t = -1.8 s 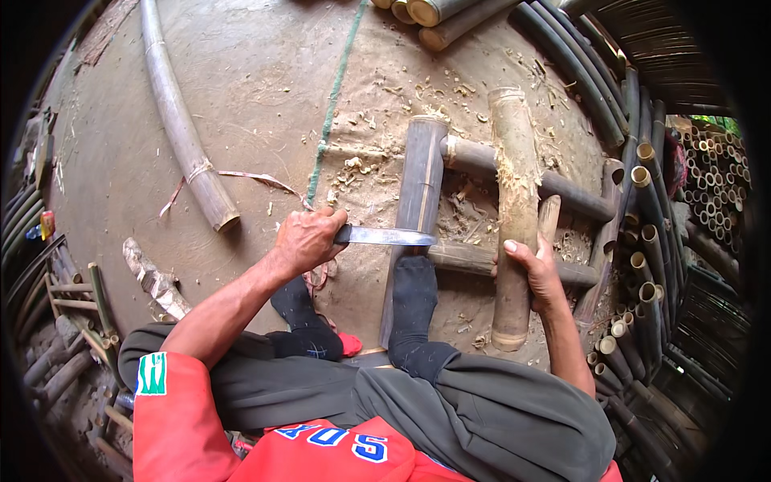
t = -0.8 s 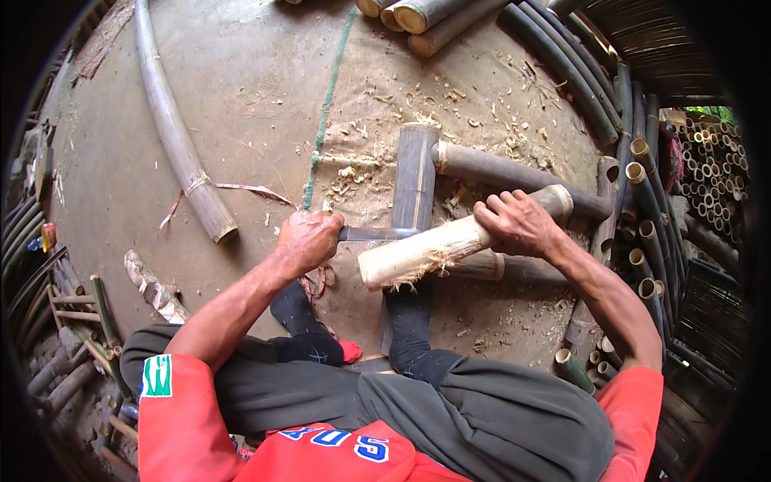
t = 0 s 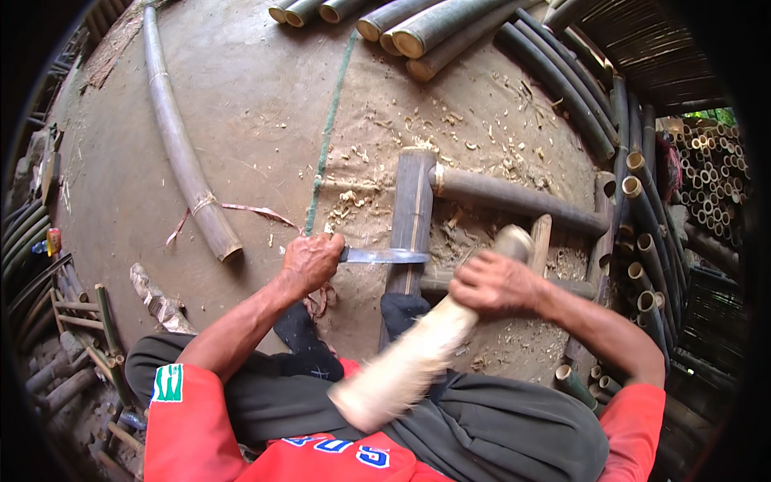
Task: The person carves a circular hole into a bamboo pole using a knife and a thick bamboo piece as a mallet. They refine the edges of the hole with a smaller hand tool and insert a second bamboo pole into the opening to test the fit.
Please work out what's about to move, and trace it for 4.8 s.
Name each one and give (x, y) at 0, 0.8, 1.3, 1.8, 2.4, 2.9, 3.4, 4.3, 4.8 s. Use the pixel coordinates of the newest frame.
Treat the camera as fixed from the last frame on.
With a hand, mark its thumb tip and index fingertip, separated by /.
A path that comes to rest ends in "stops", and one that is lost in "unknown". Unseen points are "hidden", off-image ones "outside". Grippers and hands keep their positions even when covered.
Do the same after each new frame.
steel knife with dark handle: (371, 255) (371, 252) (371, 250) (368, 250) (381, 275) (385, 207) (383, 200) (375, 203) (374, 203)
thick frayed bamboo mallet: (436, 329) (446, 274) (451, 269) (435, 291) (517, 172) (536, 186) (512, 201) (515, 148) (519, 131)
left hand: (329, 247)/(326, 246) (331, 244)/(328, 243) (334, 242)/(331, 242) (330, 242)/(328, 242) (363, 304)/(345, 289) (366, 218)/(354, 208) (368, 204)/(336, 202) (358, 209)/(333, 202) (360, 208)/(334, 200)
right hand: (465, 288)/(457, 277) (471, 271)/(466, 255) (473, 257)/(467, 242) (462, 268)/(455, 256) (510, 236)/(529, 189) (519, 239)/(527, 195) (501, 249)/(506, 213) (503, 195)/(522, 150) (512, 178)/(513, 118)

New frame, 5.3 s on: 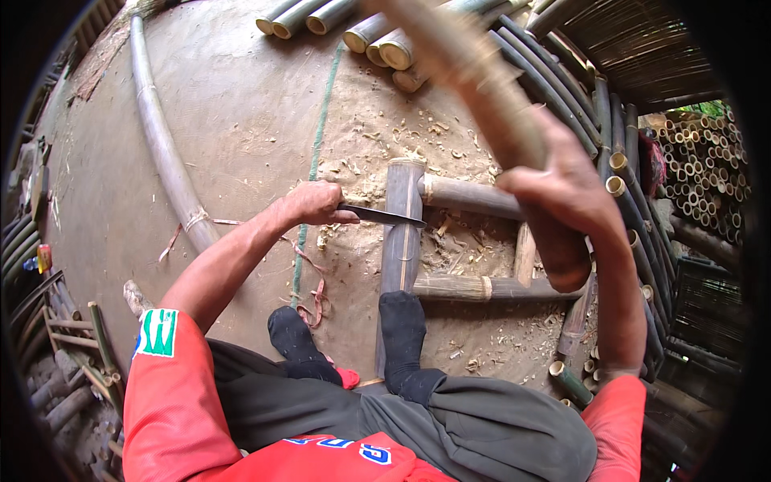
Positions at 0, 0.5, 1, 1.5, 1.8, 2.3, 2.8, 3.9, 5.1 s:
steel knife with dark handle: (367, 214) (370, 217) (372, 238) (365, 263) (363, 262) (366, 262) (364, 260) (367, 218) (378, 219)
thick frayed bamboo mallet: (516, 135) (484, 174) (520, 230) (458, 241) (452, 271) (437, 329) (440, 280) (465, 221) (460, 192)
left hand: (355, 223)/(327, 211) (349, 224)/(330, 221) (341, 239)/(333, 227) (333, 262)/(325, 257) (328, 260)/(323, 260) (327, 257)/(323, 257) (328, 255)/(323, 255) (351, 235)/(333, 226) (365, 226)/(335, 218)
right hand: (506, 173)/(509, 124) (483, 225)/(496, 163) (513, 267)/(504, 246) (462, 294)/(475, 248) (473, 270)/(468, 252) (458, 292)/(453, 281) (463, 276)/(456, 262) (480, 283)/(492, 237) (453, 250)/(474, 216)

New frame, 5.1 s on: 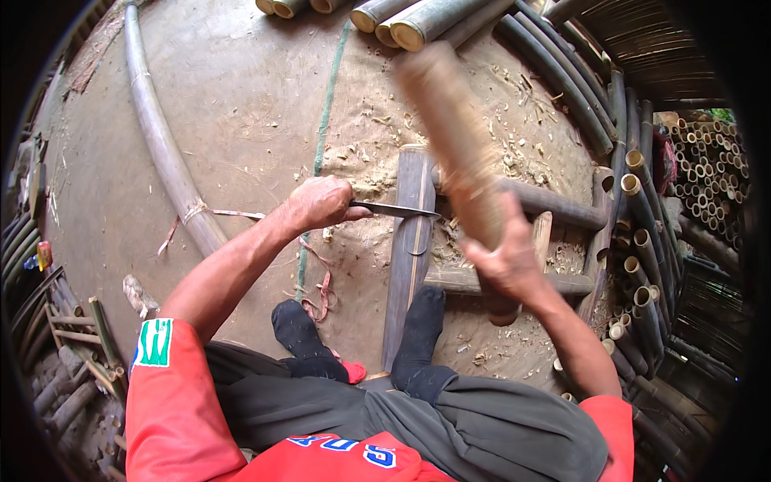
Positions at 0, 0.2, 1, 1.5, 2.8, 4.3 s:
steel knife with dark handle: (381, 208) (378, 209) (377, 215) (372, 265) (367, 252) (371, 246)
thick frayed bamboo mallet: (470, 183) (469, 212) (501, 202) (496, 213) (455, 259) (450, 273)
left hand: (367, 216)/(335, 208) (365, 219)/(330, 207) (357, 225)/(341, 214) (346, 264)/(344, 246) (329, 252)/(324, 251) (332, 238)/(329, 237)
right hand: (462, 245)/(484, 208) (471, 250)/(476, 212) (499, 228)/(494, 199) (492, 245)/(487, 214) (478, 257)/(468, 239) (470, 260)/(467, 246)

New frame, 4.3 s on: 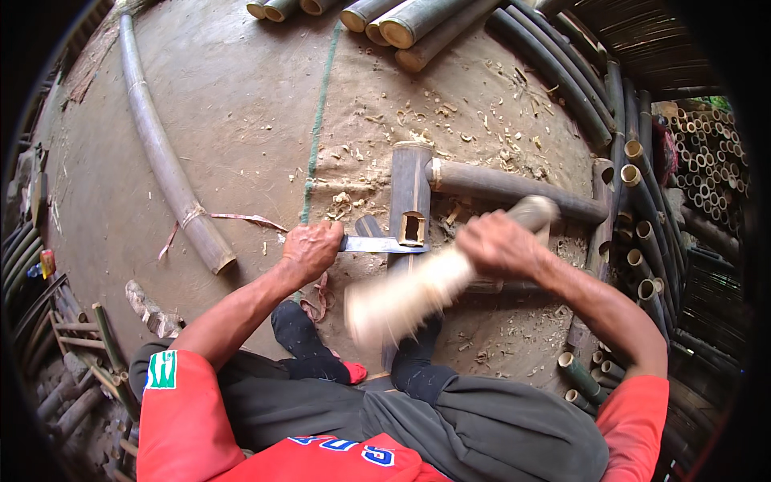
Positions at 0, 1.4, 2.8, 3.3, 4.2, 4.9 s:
steel knife with dark handle: (370, 245) (364, 202) (362, 211) (358, 232) (378, 209) (379, 214)
thick frayed bamboo mallet: (448, 270) (493, 206) (469, 164) (468, 194) (496, 258) (514, 267)
left hand: (330, 238)/(327, 237) (350, 209)/(315, 209) (347, 217)/(313, 210) (339, 234)/(318, 226) (366, 219)/(336, 216) (366, 224)/(331, 218)
right hand: (469, 256)/(465, 242) (480, 253)/(489, 212) (453, 195)/(473, 147) (462, 232)/(466, 187) (497, 299)/(512, 254) (508, 311)/(516, 271)

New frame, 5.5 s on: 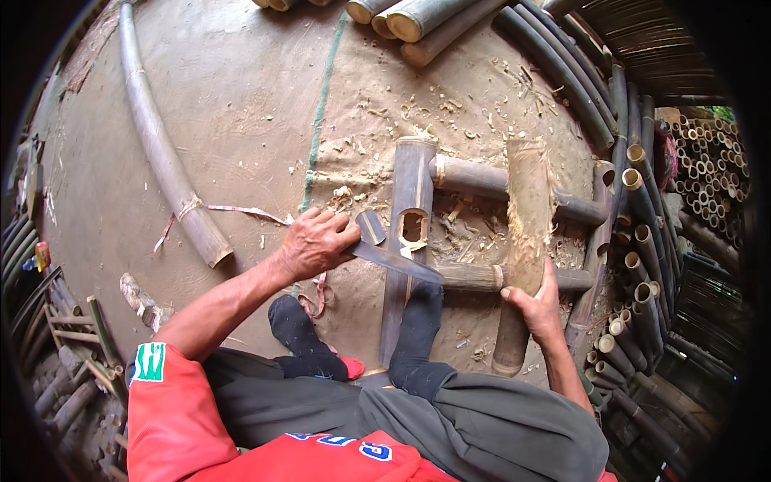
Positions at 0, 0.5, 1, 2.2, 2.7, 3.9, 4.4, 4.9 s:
steel knife with dark handle: (381, 257) (308, 185) (320, 216) (351, 240) (351, 232) (360, 201) stops
thick frayed bamboo mallet: (528, 251) (500, 235) (498, 238) (427, 305) (443, 238) (467, 219) (448, 232) (451, 215)
left hand: (353, 254)/(350, 233) (321, 190)/(312, 187) (325, 217)/(322, 214) (308, 241)/(306, 237) (313, 232)/(309, 229) (345, 211)/(316, 208) stops
right hand: (508, 289)/(526, 253) (488, 277)/(503, 233) (487, 270)/(499, 233) (448, 277)/(427, 268) (458, 235)/(445, 217) (456, 265)/(475, 215) (446, 266)/(458, 222) (437, 258)/(455, 219)

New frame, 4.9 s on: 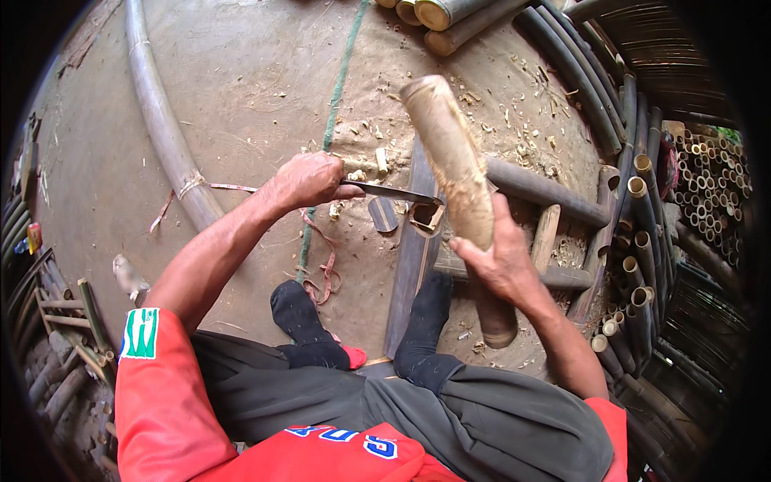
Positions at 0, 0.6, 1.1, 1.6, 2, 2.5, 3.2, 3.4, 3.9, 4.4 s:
steel knife with dark handle: (379, 190) (375, 192) (366, 242) (352, 192) (350, 230) (366, 222) (367, 217) (369, 169) (341, 183) (389, 234)
thick frayed bamboo mallet: (471, 207) (460, 219) (473, 209) (474, 208) (442, 233) (454, 239) (452, 237) (437, 285) (433, 296) (446, 300)
left hand: (360, 195)/(325, 186) (359, 200)/(317, 187) (336, 243)/(341, 219) (331, 203)/(320, 202) (331, 230)/(327, 223) (326, 221)/(325, 217) (329, 214)/(327, 210) (340, 196)/(337, 196) (352, 190)/(345, 191) (357, 239)/(351, 224)
right hand: (456, 250)/(474, 212) (453, 249)/(461, 207) (468, 245)/(475, 200) (463, 252)/(477, 202) (462, 272)/(461, 220) (465, 239)/(453, 214) (460, 246)/(447, 221) (449, 287)/(435, 260) (451, 320)/(438, 273) (469, 323)/(457, 277)

